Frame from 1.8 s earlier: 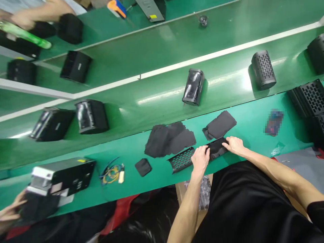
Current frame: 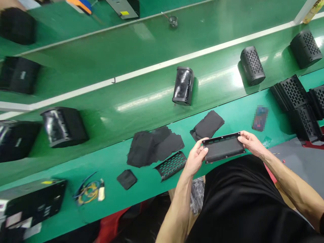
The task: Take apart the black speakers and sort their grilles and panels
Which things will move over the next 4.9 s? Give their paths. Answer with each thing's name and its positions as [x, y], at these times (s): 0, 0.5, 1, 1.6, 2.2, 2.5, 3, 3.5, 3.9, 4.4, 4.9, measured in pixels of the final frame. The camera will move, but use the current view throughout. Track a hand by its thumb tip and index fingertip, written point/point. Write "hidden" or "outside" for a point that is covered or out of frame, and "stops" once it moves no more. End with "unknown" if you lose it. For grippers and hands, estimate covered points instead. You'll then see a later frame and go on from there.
curved black perforated grille: [224, 148] [224, 146] [223, 144] [224, 139] [228, 126] [236, 123] [234, 124] [227, 131] [232, 127] [236, 137] [218, 141]
black mesh fabric sheet: [224, 149] [224, 148] [222, 145] [224, 140] [228, 127] [236, 123] [233, 124] [227, 132] [232, 128] [236, 137] [218, 141]
left hand: [209, 148]/[208, 138] [209, 147]/[207, 136] [210, 144]/[206, 133] [213, 137]/[206, 129] [222, 120]/[214, 118] [226, 119]/[221, 118] [224, 119]/[220, 120] [218, 128]/[213, 124] [223, 127]/[217, 123] [215, 125]/[225, 134] [212, 132]/[224, 135]
right hand: [237, 138]/[239, 138] [240, 138]/[240, 135] [240, 138]/[237, 133] [247, 132]/[240, 129] [273, 119]/[272, 128] [255, 118]/[250, 125] [251, 120]/[249, 127] [256, 126]/[252, 131] [255, 122]/[246, 124] [253, 123]/[243, 127] [252, 130]/[253, 126]

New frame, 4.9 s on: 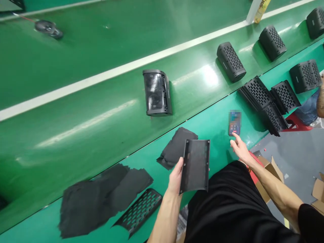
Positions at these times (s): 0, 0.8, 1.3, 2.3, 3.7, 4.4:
black speaker body: [157, 92] [157, 92] [157, 92] [157, 92] [172, 86] [164, 82]
curved black perforated grille: [195, 165] [183, 168] [175, 161] [170, 164] [160, 170] [159, 174]
black mesh fabric sheet: [195, 165] [182, 168] [161, 172] [165, 167] [150, 175] [142, 190]
left hand: [186, 158]/[202, 155] [159, 167]/[189, 155] [161, 161]/[180, 152] [154, 164]/[174, 149] [137, 171]/[163, 155] [130, 181]/[162, 158]
right hand: [230, 140]/[231, 133] [225, 137]/[228, 130] [179, 162]/[182, 153] [178, 174]/[166, 172] [174, 93]/[185, 90] [187, 104]/[178, 97]

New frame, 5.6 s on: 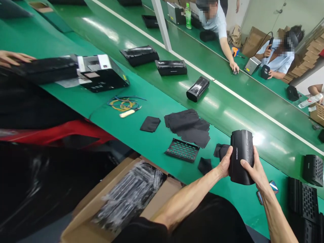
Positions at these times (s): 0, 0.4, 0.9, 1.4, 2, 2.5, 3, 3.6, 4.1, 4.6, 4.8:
black speaker body: [242, 157] [244, 160] [247, 164] [251, 165] [247, 172] [242, 195] [241, 191] [260, 152] [269, 151] [279, 149] [279, 149]
curved black perforated grille: [231, 155] hidden hidden hidden hidden hidden hidden [264, 151] [273, 151] [283, 151] [283, 151]
black mesh fabric sheet: [205, 165] [205, 165] [205, 165] [205, 165] [205, 165] [205, 165] [205, 165] [177, 151] [185, 160] [207, 180] [193, 167]
left hand: [231, 146]/[246, 154] [234, 148]/[246, 154] [237, 151]/[233, 134] [231, 153]/[236, 144] [238, 173]/[240, 151] [224, 187]/[224, 167] [225, 181]/[225, 168] [189, 165]/[189, 161] [180, 159]/[183, 160] [209, 172]/[209, 168] [193, 159]/[194, 155]
right hand: [241, 160]/[253, 146] [245, 167]/[255, 153] [252, 182]/[259, 169] [255, 188]/[267, 167] [248, 190]/[253, 164] [247, 200]/[248, 186] [250, 200]/[247, 187] [267, 162]/[264, 161] unknown

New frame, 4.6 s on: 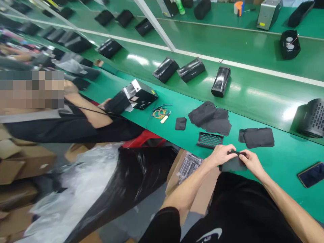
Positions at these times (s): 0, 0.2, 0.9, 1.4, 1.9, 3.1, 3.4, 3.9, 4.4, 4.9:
curved black perforated grille: [210, 140] [210, 140] [207, 147] [250, 164] [273, 174] [273, 171] [274, 170] [271, 167] [270, 165] [269, 163]
black mesh fabric sheet: [234, 163] [219, 151] [207, 148] [251, 166] [275, 178] [275, 174] [276, 173] [273, 169] [272, 166] [271, 164]
left hand: [236, 155]/[235, 152] [219, 144]/[219, 140] [204, 138]/[203, 139] [238, 152]/[238, 145] [252, 160]/[251, 150] [250, 159]/[251, 149] [250, 162]/[252, 150] [246, 162]/[251, 148] [247, 162]/[251, 148] [245, 160]/[250, 148]
right hand: [237, 156]/[236, 155] [226, 147]/[225, 148] [225, 141]/[227, 141] [263, 160]/[268, 166] [284, 169]/[285, 178] [287, 168]/[282, 172] [288, 169]/[283, 169] [285, 168]/[280, 168] [283, 166]/[278, 166] [285, 163]/[276, 165]

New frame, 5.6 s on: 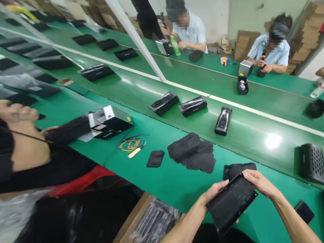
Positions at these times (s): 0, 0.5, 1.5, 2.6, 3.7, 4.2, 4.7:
black speaker body: [223, 121] [224, 121] [264, 204] [265, 199] [260, 207] [264, 214] [256, 215]
curved black perforated grille: [232, 203] [193, 183] [243, 197] hidden hidden hidden hidden
black mesh fabric sheet: [232, 203] [195, 185] hidden hidden hidden hidden hidden
left hand: [228, 178]/[241, 197] [185, 173]/[208, 175] [240, 189]/[254, 180] [246, 183]/[237, 149] [247, 207]/[246, 171] [245, 208]/[241, 177] [241, 202]/[240, 177]
right hand: [243, 172]/[241, 179] [221, 123]/[224, 124] [261, 211]/[273, 167] [270, 227]/[287, 197] [271, 228]/[273, 188] [282, 228]/[284, 204] [274, 223]/[273, 204]

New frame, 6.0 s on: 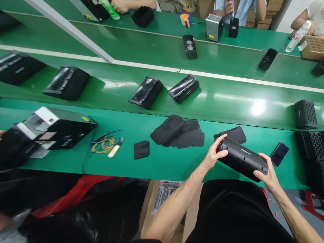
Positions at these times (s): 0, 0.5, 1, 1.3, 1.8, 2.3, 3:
black speaker body: [242, 159] [240, 154] [242, 140] [262, 105] [268, 103] stops
curved black perforated grille: [243, 152] [244, 145] [244, 139] [262, 104] [271, 102] stops
black mesh fabric sheet: hidden hidden hidden [216, 143] [216, 143] [225, 143] [244, 152]
left hand: [226, 152]/[226, 135] [235, 137]/[233, 129] [239, 120]/[236, 115] [225, 123]/[223, 124] [217, 147]/[215, 149] [225, 145]/[224, 143] [245, 147]/[240, 145]
right hand: [254, 171]/[259, 155] [248, 163]/[249, 149] [249, 146]/[247, 139] [262, 109]/[262, 112] [267, 115]/[272, 116] [229, 141]/[229, 144] [259, 151]/[256, 155]

